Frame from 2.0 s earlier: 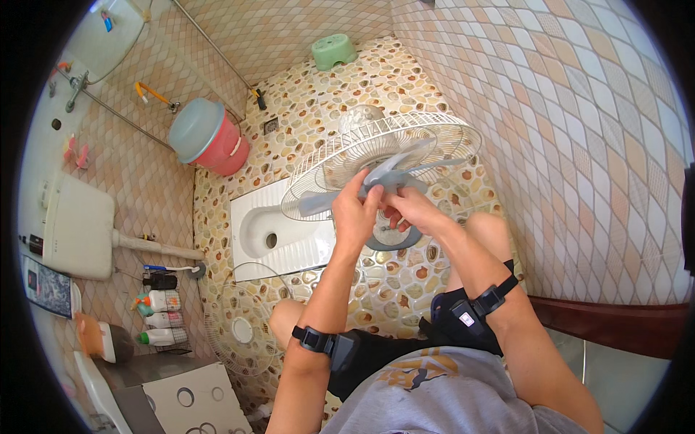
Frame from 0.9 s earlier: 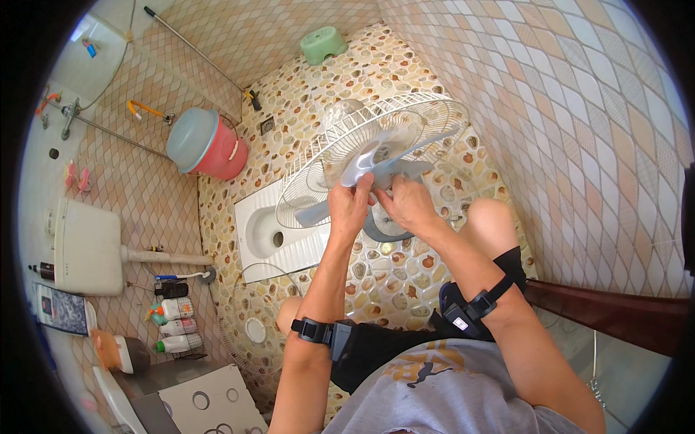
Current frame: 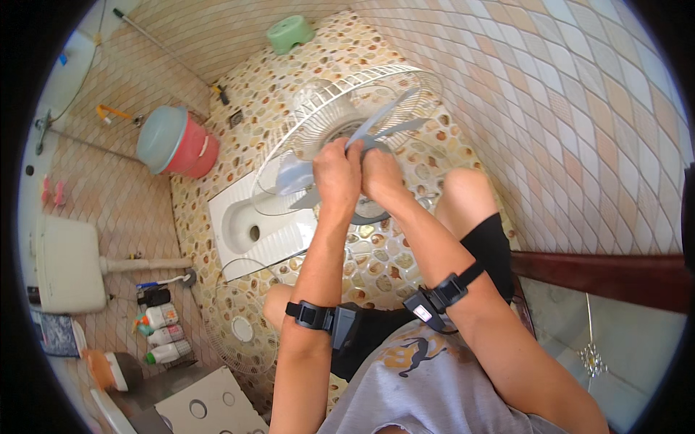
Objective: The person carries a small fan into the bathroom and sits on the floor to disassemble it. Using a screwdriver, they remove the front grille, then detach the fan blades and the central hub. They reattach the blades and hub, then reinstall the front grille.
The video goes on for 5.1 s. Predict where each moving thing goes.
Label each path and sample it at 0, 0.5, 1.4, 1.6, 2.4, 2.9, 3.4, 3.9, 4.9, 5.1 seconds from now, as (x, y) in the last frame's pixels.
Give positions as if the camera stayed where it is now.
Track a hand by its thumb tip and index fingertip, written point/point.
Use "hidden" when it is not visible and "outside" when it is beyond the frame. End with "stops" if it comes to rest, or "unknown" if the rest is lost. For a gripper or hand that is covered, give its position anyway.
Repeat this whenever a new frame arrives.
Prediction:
left hand: (357, 141)/(349, 144) (359, 146)/(355, 150) (350, 151)/(350, 149) (340, 160)/(341, 163) (332, 167)/(341, 177) (333, 167)/(342, 181) (331, 166)/(342, 181) (330, 166)/(341, 179) stops
right hand: (357, 170)/(364, 173) (338, 163)/(348, 169) (349, 173)/(358, 174) (344, 171)/(354, 176) (366, 162)/(356, 180) (368, 164)/(357, 180) (370, 164)/(355, 177) (368, 161)/(358, 170) (370, 166)/(356, 180) (372, 161)/(358, 172)

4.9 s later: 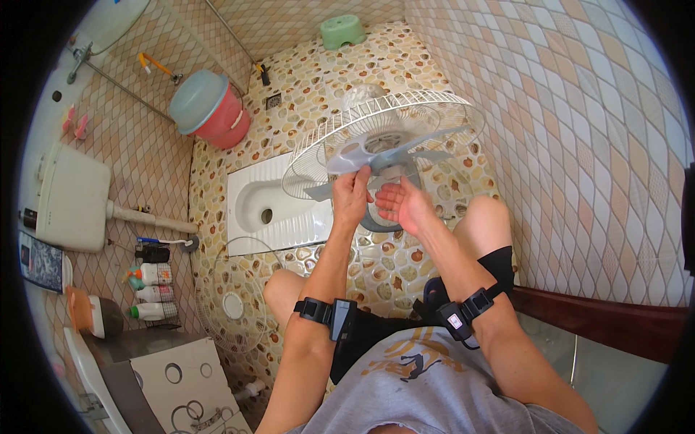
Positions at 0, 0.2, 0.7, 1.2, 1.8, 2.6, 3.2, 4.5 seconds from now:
small round blade cap: (392, 173) (392, 172) (392, 172) (391, 174) (391, 174) (387, 176) (386, 184) (345, 227)
left hand: (367, 167)/(372, 180) (367, 168)/(371, 177) (364, 167)/(369, 170) (363, 168)/(365, 167) (362, 172)/(361, 164) (368, 171)/(366, 164) (375, 175)/(369, 166) (348, 242)/(329, 213)
right hand: (401, 175)/(384, 185) (404, 170)/(388, 178) (406, 167)/(389, 178) (399, 171)/(385, 184) (401, 170)/(386, 182) (401, 169)/(387, 179) (402, 176)/(388, 189) (354, 239)/(342, 213)

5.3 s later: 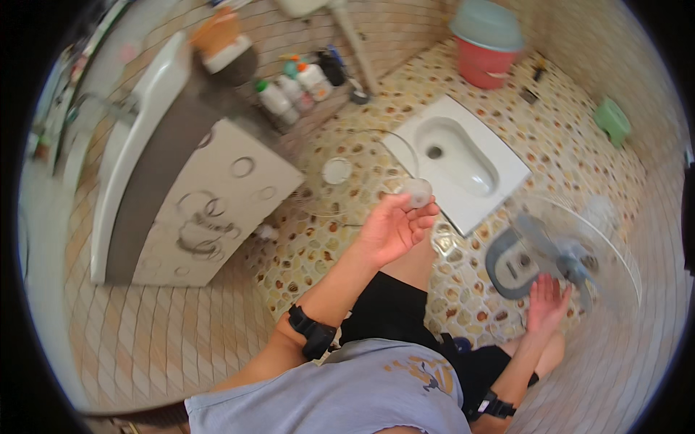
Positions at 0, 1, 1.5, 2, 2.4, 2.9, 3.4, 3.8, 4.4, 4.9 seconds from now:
blue-grey fan blades: (571, 264) (571, 264) (571, 264) (571, 264) (571, 264) (585, 275) (578, 271) stops
left hand: (404, 192)/(428, 193) (259, 278)/(253, 269) (314, 360)/(313, 365) (302, 339)/(300, 339) (402, 194)/(403, 180) (599, 292)/(602, 286) (597, 243)/(581, 251) (596, 251)/(579, 261) (591, 244)/(576, 250) (593, 246)/(571, 243)
right hand: (569, 289)/(555, 279) (582, 273)/(566, 261) (592, 277)/(579, 271) (593, 284)/(578, 277) (578, 284)/(565, 276) (575, 270)/(563, 261) (568, 259)/(560, 257) (568, 256)/(556, 256) (567, 256)/(562, 256) (564, 256)/(565, 266)

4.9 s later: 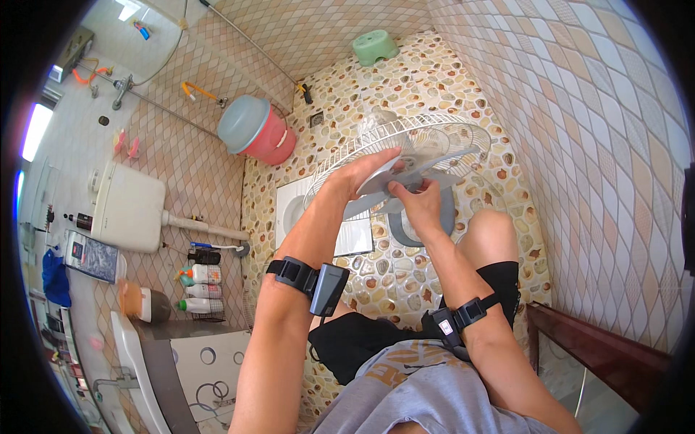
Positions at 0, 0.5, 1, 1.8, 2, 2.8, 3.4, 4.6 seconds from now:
white pedestal fan with rear grille: (389, 139) (389, 139) (389, 139) (389, 139) (389, 139) (428, 206) stops
blue-grey fan blades: (405, 177) (407, 178) (406, 179) (424, 188) (437, 198) (435, 218) (438, 218) (448, 219)
left hand: (394, 150)/(397, 166) (397, 148)/(399, 163) (401, 147)/(409, 167) (343, 218)/(354, 200) (318, 202)/(314, 184) (411, 213)/(428, 174) (409, 207)/(426, 179) (410, 206)/(428, 177)
right hand: (392, 184)/(416, 180) (393, 186)/(421, 176) (401, 180)/(411, 183) (420, 189)/(435, 185) (436, 196)/(443, 191) (432, 227)/(447, 191) (432, 227)/(449, 194) (458, 206)/(448, 208)

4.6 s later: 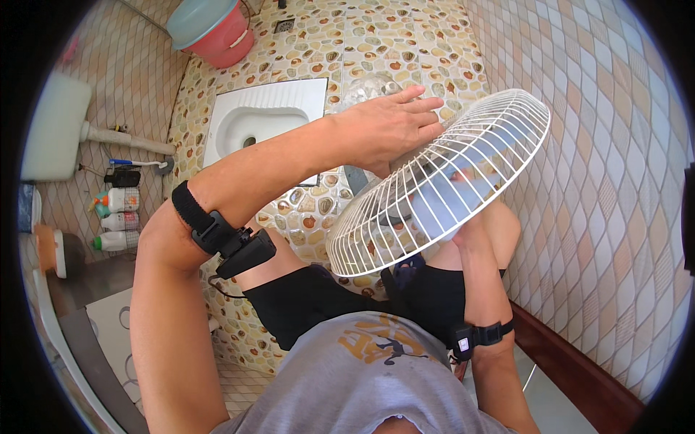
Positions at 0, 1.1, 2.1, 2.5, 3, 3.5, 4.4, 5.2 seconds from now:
left hand: (401, 153)/(437, 127) (407, 160)/(443, 121) (392, 162)/(436, 126) (388, 164)/(434, 125) (387, 163)/(434, 125) (394, 171)/(433, 125) stops
right hand: (456, 171)/(437, 167) (427, 175)/(434, 156) (429, 172)/(441, 153) (430, 175)/(441, 156) (438, 173)/(445, 157) (418, 184)/(428, 167) (413, 181)/(435, 156) (456, 177)/(456, 150)

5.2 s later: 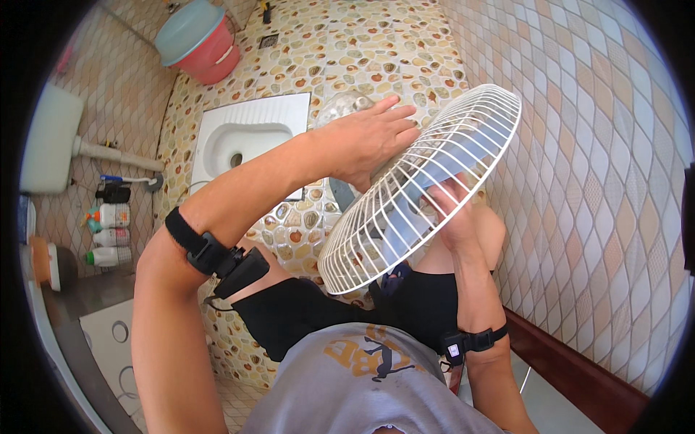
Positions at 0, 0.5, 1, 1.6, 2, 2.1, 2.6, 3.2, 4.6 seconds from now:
blue-grey fan blades: (428, 189) (436, 184) (426, 188) (405, 199) (398, 206) (395, 206) (387, 194) (398, 192) (376, 212)
left hand: (375, 178)/(415, 133) (375, 181)/(413, 132) (372, 174)/(420, 128) (304, 261)/(303, 257) (343, 262)/(343, 250) (342, 253)/(338, 239) (347, 254)/(344, 239) (362, 262)/(357, 246) (353, 229)/(377, 231)
right hand: (434, 184)/(435, 158) (414, 198)/(430, 157) (413, 196)/(432, 162) (419, 200)/(433, 169) (415, 199)/(430, 168) (412, 202)/(430, 171) (405, 214)/(418, 189) (425, 205)/(425, 202) (399, 241)/(392, 233)

